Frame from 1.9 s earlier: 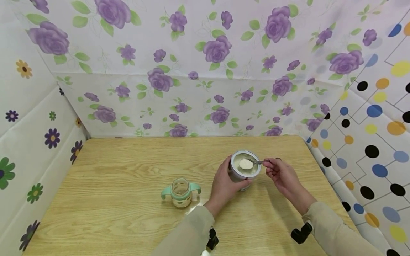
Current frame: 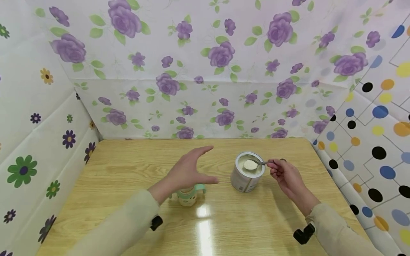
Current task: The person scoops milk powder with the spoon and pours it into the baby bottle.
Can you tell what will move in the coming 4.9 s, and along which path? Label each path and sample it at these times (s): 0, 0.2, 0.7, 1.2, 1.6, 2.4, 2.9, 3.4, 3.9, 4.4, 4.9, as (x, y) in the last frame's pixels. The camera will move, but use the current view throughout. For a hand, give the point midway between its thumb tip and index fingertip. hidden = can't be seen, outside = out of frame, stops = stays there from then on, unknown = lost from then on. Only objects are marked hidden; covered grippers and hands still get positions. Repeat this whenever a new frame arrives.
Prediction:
small dark brown spoon: (261, 164) (261, 164) (261, 163) (260, 163) (260, 164) (258, 153) (231, 150) (207, 159) (201, 167) (199, 172) (198, 175)
left hand: (214, 162) (202, 166) (188, 176) (187, 183) (188, 186) stops
right hand: (268, 158) (268, 158) (268, 159) (267, 159) (267, 159) (266, 150) (240, 145) (215, 153) (208, 160) (205, 164) (203, 167)

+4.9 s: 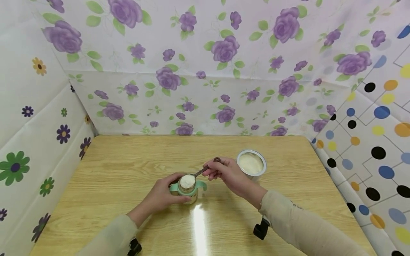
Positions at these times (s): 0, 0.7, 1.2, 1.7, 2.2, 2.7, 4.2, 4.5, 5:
small dark brown spoon: (199, 173) (197, 177) (196, 179) (196, 182) (197, 178) (220, 157) (258, 160) stops
left hand: (189, 184) (189, 184) (189, 184) (189, 185) (189, 184) (189, 185) (191, 177) (208, 174) (234, 168)
right hand: (204, 164) (199, 170) (197, 175) (197, 180) (199, 172) (226, 151) (263, 155) stops

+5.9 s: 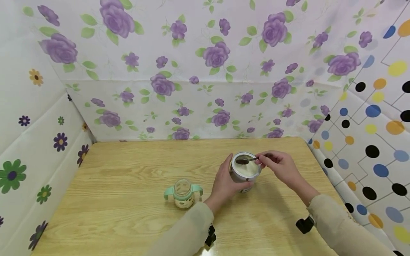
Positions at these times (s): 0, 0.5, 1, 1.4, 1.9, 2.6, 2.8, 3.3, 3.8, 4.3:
small dark brown spoon: (253, 159) (254, 160) (259, 164) (259, 168) (257, 171) (259, 165) (259, 163) (258, 164) (257, 164) (259, 161)
right hand: (255, 156) (256, 159) (259, 162) (259, 163) (259, 165) (266, 161) stops

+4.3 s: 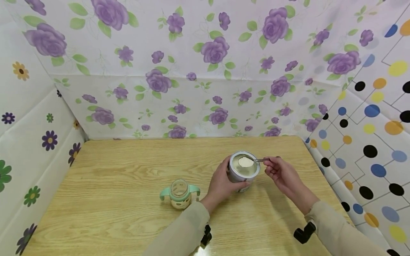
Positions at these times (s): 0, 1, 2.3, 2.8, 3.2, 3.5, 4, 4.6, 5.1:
small dark brown spoon: (258, 161) (256, 164) (255, 163) (255, 163) (255, 163) (256, 163) (256, 163) (255, 163) (247, 150)
left hand: (239, 167) (238, 167) (225, 165) (198, 171) (182, 177) (180, 184) (181, 188) stops
right hand: (264, 157) (262, 158) (261, 158) (260, 158) (261, 158) (262, 158) (262, 158) (261, 157) (254, 145)

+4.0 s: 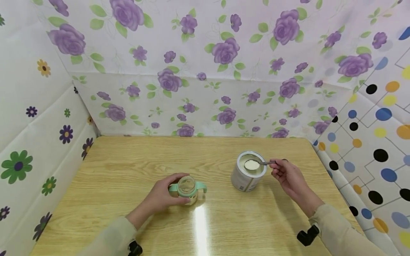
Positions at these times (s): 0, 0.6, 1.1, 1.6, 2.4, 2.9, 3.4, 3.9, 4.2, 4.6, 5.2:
small dark brown spoon: (263, 164) (262, 163) (255, 149) (227, 150) (201, 170) (198, 174) (196, 180) (195, 183) (196, 181) (198, 179) (217, 163)
right hand: (270, 159) (268, 157) (262, 145) (235, 144) (206, 162) (200, 166) (198, 173) (196, 180) (198, 179) (200, 176) (224, 156)

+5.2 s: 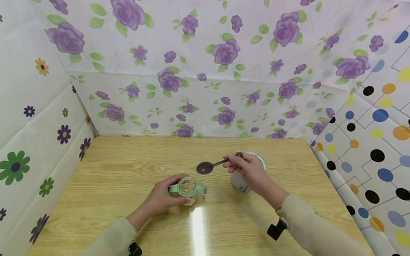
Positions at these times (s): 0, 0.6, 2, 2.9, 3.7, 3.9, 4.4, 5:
small dark brown spoon: (218, 163) (263, 153) (264, 162) (264, 163) (258, 159) (255, 162) (257, 169) (262, 163)
left hand: (188, 186) (189, 185) (236, 175) (242, 168) stops
right hand: (224, 157) (267, 150) (267, 157) (265, 160) (259, 156) (257, 157) (260, 164) (267, 159)

